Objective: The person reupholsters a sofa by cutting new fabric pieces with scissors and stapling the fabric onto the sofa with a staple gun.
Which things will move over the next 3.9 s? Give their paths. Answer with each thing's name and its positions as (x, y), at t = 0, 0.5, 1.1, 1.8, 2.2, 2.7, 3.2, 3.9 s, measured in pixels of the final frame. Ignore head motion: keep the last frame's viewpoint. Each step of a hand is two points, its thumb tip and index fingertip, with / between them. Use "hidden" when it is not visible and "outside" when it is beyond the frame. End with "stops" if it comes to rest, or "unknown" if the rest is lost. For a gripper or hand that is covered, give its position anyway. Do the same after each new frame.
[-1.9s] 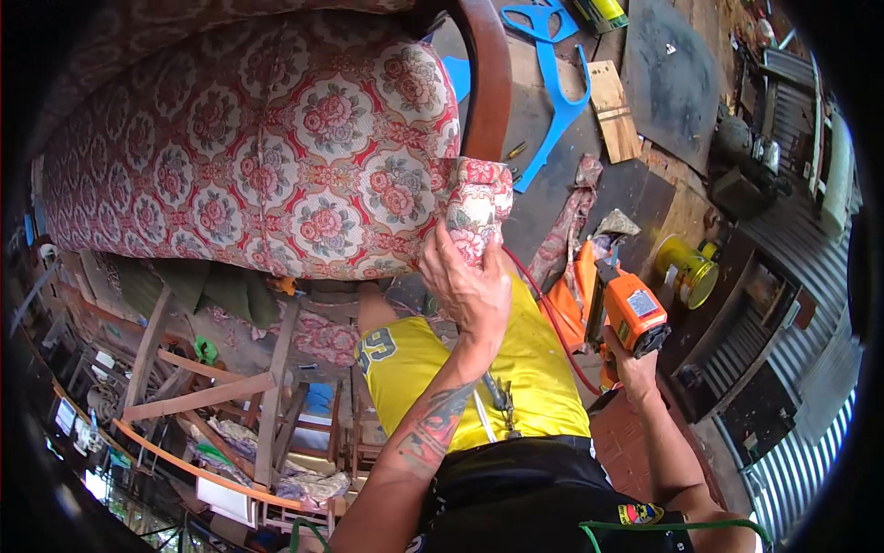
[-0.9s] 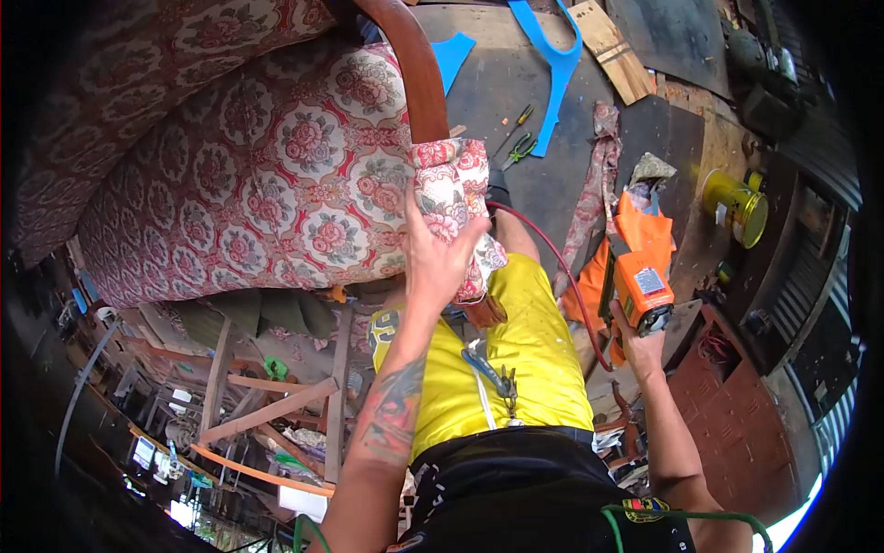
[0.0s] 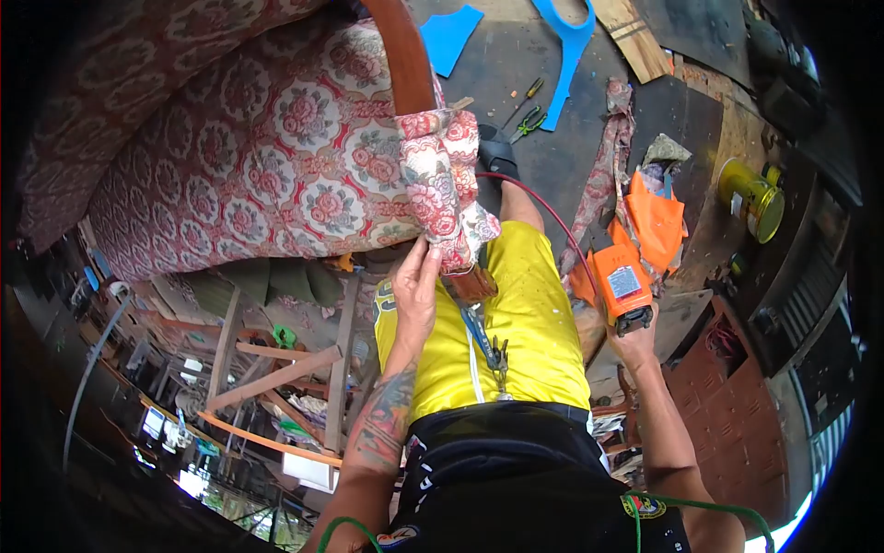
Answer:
orange pneumatic staple gun: (619, 283) (562, 313) (482, 339) (468, 314) (449, 307) (502, 350) (532, 354) (514, 327)
left hand: (439, 251)/(430, 230) (420, 240)/(419, 243) (423, 241)/(422, 202) (416, 235)/(419, 199) (414, 231)/(419, 196) (419, 228)/(417, 184) (451, 243)/(423, 205) (436, 248)/(404, 200)
right hand: (601, 303)/(610, 300) (546, 345)/(548, 332) (443, 362)/(457, 341) (430, 332)/(445, 314) (414, 319)/(430, 306) (460, 360)/(475, 353) (490, 375)/(504, 354) (485, 351)/(496, 332)

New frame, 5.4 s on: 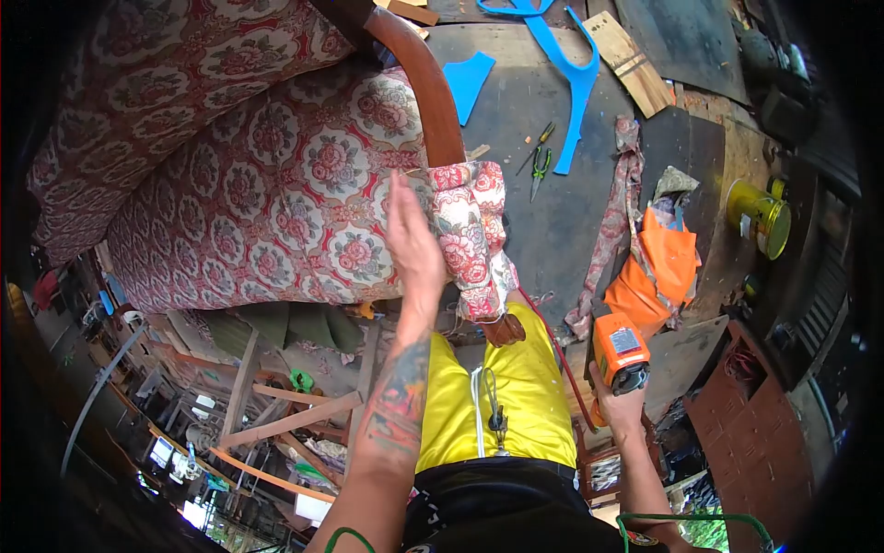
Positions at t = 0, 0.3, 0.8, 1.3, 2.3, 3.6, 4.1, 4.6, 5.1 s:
orange pneumatic staple gun: (619, 351) (620, 354) (575, 447) (266, 371) (175, 360) (166, 260) (158, 260) stops
left hand: (428, 187)/(417, 174) (480, 272)/(433, 244) (388, 397)/(386, 384) (368, 438)/(370, 429) (420, 461)/(422, 457) (295, 483)/(295, 481) outside (447, 424)/(448, 422) (415, 363)/(414, 361)
right hand: (590, 372)/(612, 356) (591, 370)/(615, 352) (523, 465)/(540, 456) (247, 422)/(253, 419) (173, 415)/(171, 409) (161, 293)/(155, 288) outside (312, 436)/(306, 422) (358, 374)/(344, 357)

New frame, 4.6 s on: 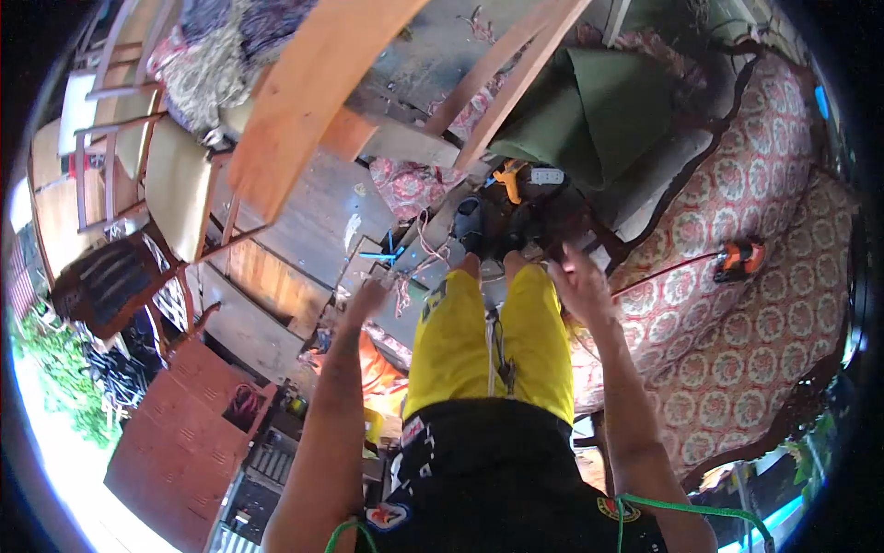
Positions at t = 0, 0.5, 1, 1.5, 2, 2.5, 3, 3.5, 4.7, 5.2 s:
long curved floral fabric piece: (412, 187) (412, 187) (438, 138) (374, 252) (399, 244) (419, 109) outside outside (478, 13) outside
left hand: (377, 288)/(373, 277) (434, 220)/(432, 212) (436, 197)/(434, 190) (381, 286)/(373, 285) (396, 428)/(404, 404) (167, 298)/(161, 275) unknown
right hand: (553, 270)/(565, 248) (522, 301)/(541, 287) (530, 303)/(547, 288) (522, 304)/(538, 289) (418, 416)/(400, 391) (647, 142)/(642, 94) unknown

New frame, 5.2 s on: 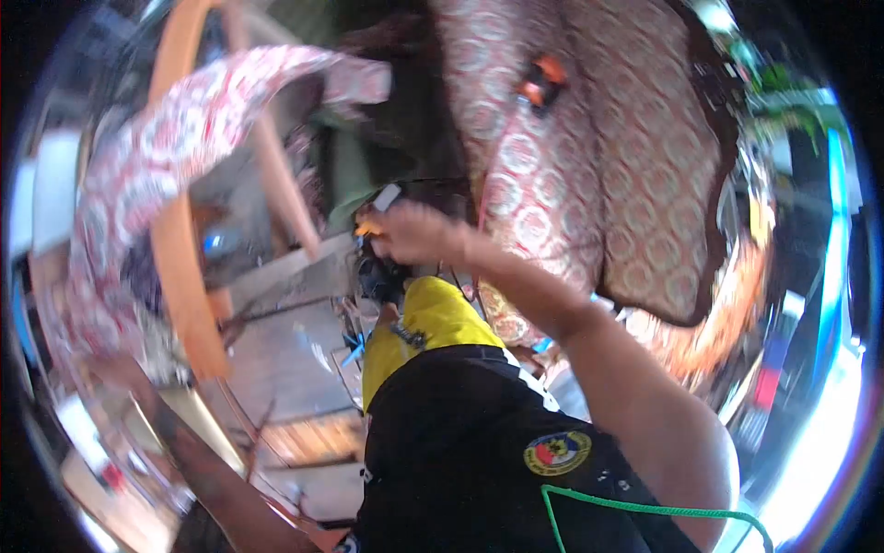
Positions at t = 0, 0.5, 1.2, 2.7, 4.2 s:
long curved floral fabric piece: (173, 138) (229, 108) (250, 91) stops
left hand: (120, 354)/(105, 351) (161, 285)/(148, 285) (254, 306)/(234, 311) (600, 375)/(606, 362) (593, 317)/(596, 304)
right hand: (381, 246)/(388, 228) (469, 423)/(466, 427) (482, 450)/(471, 448) (506, 462)/(501, 462) (546, 353)/(549, 351)

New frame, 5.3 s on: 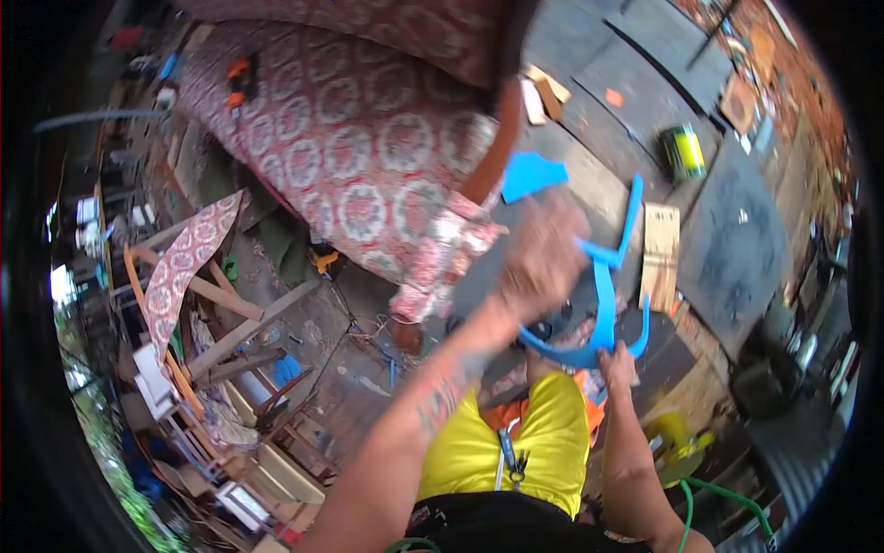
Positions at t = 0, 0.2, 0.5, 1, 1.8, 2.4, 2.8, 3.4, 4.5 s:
large blue foam offcut: (604, 321) (599, 341) (596, 366) (573, 350) (571, 335) stops
green-handled pliers and screwdriver: (535, 271) (535, 271) (535, 271) (535, 271) (532, 283) (581, 314) (456, 294) (362, 225) (303, 128)
left hand: (574, 257)/(576, 224) (496, 410)/(503, 386) (378, 426)/(374, 417) (446, 411)/(429, 392) (450, 372)/(445, 357) (448, 386)/(435, 372) (378, 440)/(383, 438) (372, 470)/(378, 476) (156, 430)/(161, 431)
right hand: (603, 350)/(616, 350) (599, 375)/(613, 375) (596, 399)/(607, 401) (553, 336)/(560, 328) (540, 288)/(543, 277) (574, 296)/(572, 305) (438, 271)/(445, 290) (345, 229)/(356, 233) (83, 292)/(88, 281)

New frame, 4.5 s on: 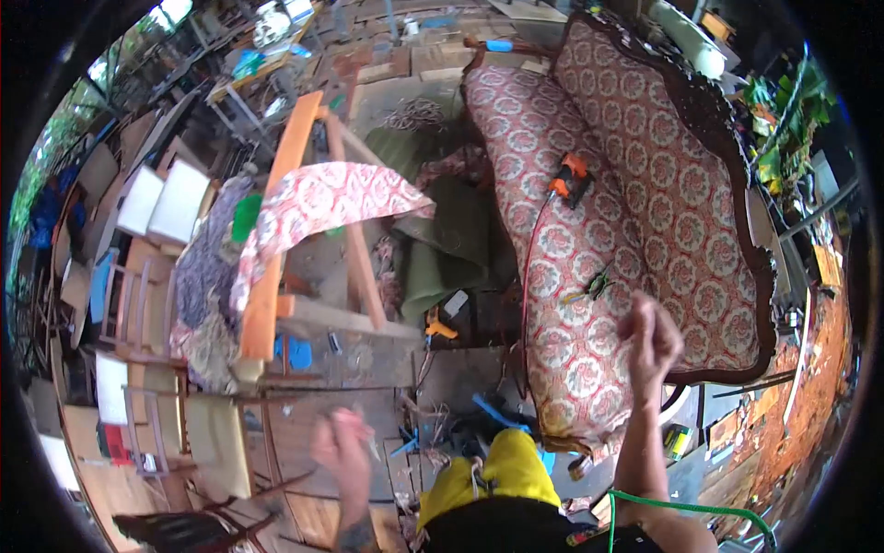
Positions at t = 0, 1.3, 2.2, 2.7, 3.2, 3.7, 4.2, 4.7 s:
left hand: (347, 425)/(356, 431) (408, 533)/(405, 528) (541, 529)/(542, 525) outside (350, 512)/(347, 507) (559, 509)/(559, 498) (521, 519)/(514, 512) (545, 493)/(539, 490)
right hand: (644, 309)/(635, 297) (565, 462)/(573, 450) (508, 429)/(510, 419) (572, 450)/(575, 446) outside outside outside outside

